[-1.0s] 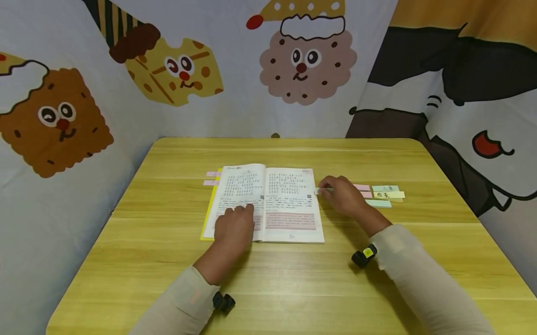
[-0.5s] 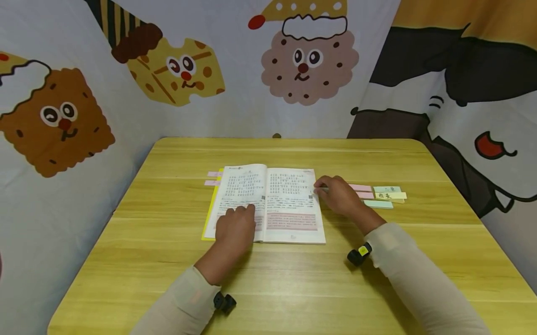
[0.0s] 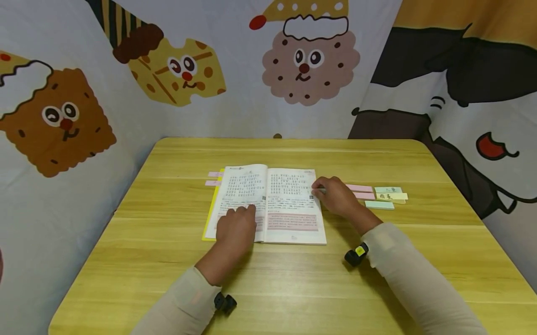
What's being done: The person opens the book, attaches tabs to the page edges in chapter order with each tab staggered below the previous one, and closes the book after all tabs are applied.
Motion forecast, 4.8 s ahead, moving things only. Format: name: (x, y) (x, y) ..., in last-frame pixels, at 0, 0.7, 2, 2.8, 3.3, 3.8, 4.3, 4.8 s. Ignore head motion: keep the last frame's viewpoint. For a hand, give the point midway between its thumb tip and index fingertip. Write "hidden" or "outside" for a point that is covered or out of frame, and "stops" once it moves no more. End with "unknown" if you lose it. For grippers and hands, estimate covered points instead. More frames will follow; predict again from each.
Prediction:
right hand: (314, 191) (315, 192) (318, 192) (317, 190) (317, 190) (316, 191) (315, 193) (318, 202)

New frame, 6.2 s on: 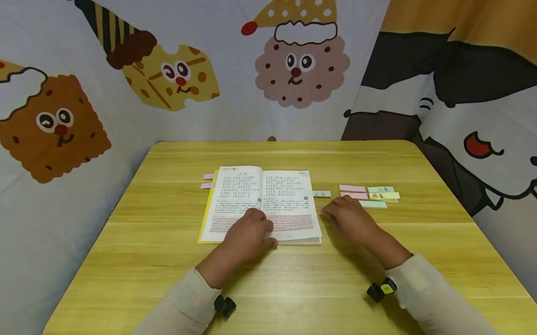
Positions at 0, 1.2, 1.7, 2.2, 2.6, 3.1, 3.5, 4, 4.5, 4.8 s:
green sticky tab with writing: (321, 194) (321, 185) (291, 158) (261, 170) (237, 180) (207, 193) stops
left hand: (275, 239) (270, 241) (261, 204) (261, 204) (266, 218) (260, 227) (267, 230) (269, 234) stops
right hand: (328, 216) (313, 221) (316, 225) (317, 225) (317, 226) (317, 226) (315, 224) (321, 225) (339, 218) (349, 208)

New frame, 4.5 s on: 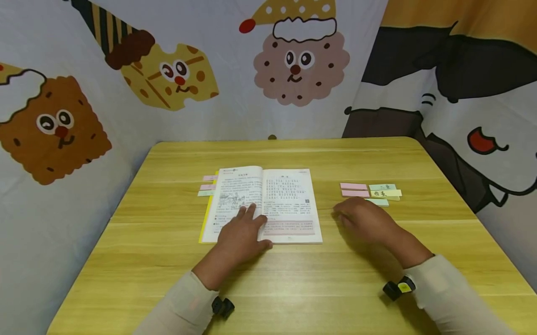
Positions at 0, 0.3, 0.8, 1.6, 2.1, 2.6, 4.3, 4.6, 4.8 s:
yellow sticky tab with writing: (384, 194) (384, 194) (382, 193) (378, 193) (377, 193) (378, 193) (333, 192) (325, 194) (320, 196)
right hand: (340, 216) (350, 207) (365, 200) (382, 190) (382, 192) (381, 192) (333, 192) (325, 195) (321, 195)

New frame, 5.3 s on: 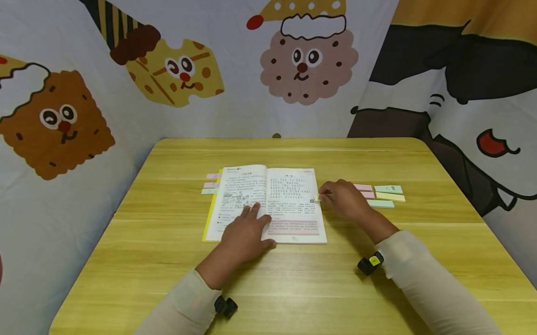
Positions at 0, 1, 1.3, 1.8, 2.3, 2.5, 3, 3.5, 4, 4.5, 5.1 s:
right hand: (322, 197) (317, 201) (316, 202) (316, 202) (316, 201) (315, 203) (318, 211) (326, 211) (334, 198) (340, 201) (330, 224)

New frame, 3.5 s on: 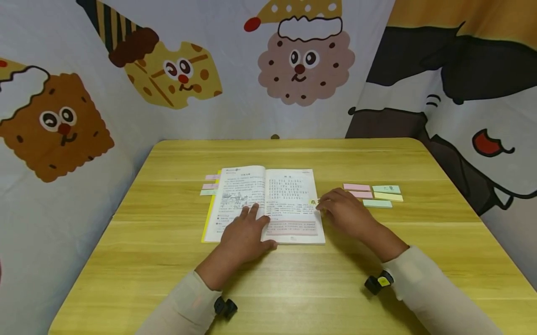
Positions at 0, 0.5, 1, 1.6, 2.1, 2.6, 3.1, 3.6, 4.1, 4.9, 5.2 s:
yellow sticky tab with writing: (316, 202) (316, 202) (316, 202) (318, 206) (283, 185) (241, 160) (227, 179) (209, 201) stops
left hand: (274, 233) (274, 233) (273, 233) (271, 227) (266, 218) (253, 201) (246, 201) (260, 221) (260, 222) (268, 225) (273, 230)
right hand: (324, 211) (332, 198) (337, 201) (328, 224) (315, 226) (312, 228) (312, 229) (312, 229) (312, 230) (312, 236) (312, 236)

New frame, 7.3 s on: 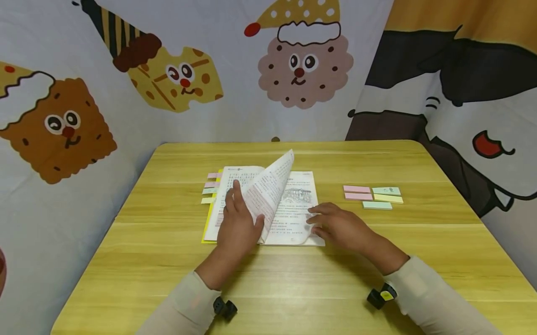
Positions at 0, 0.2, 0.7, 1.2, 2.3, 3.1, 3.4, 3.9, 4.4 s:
left hand: (251, 201) (250, 201) (265, 215) (260, 216) (272, 231) (267, 223) (262, 217) (250, 202) (247, 202)

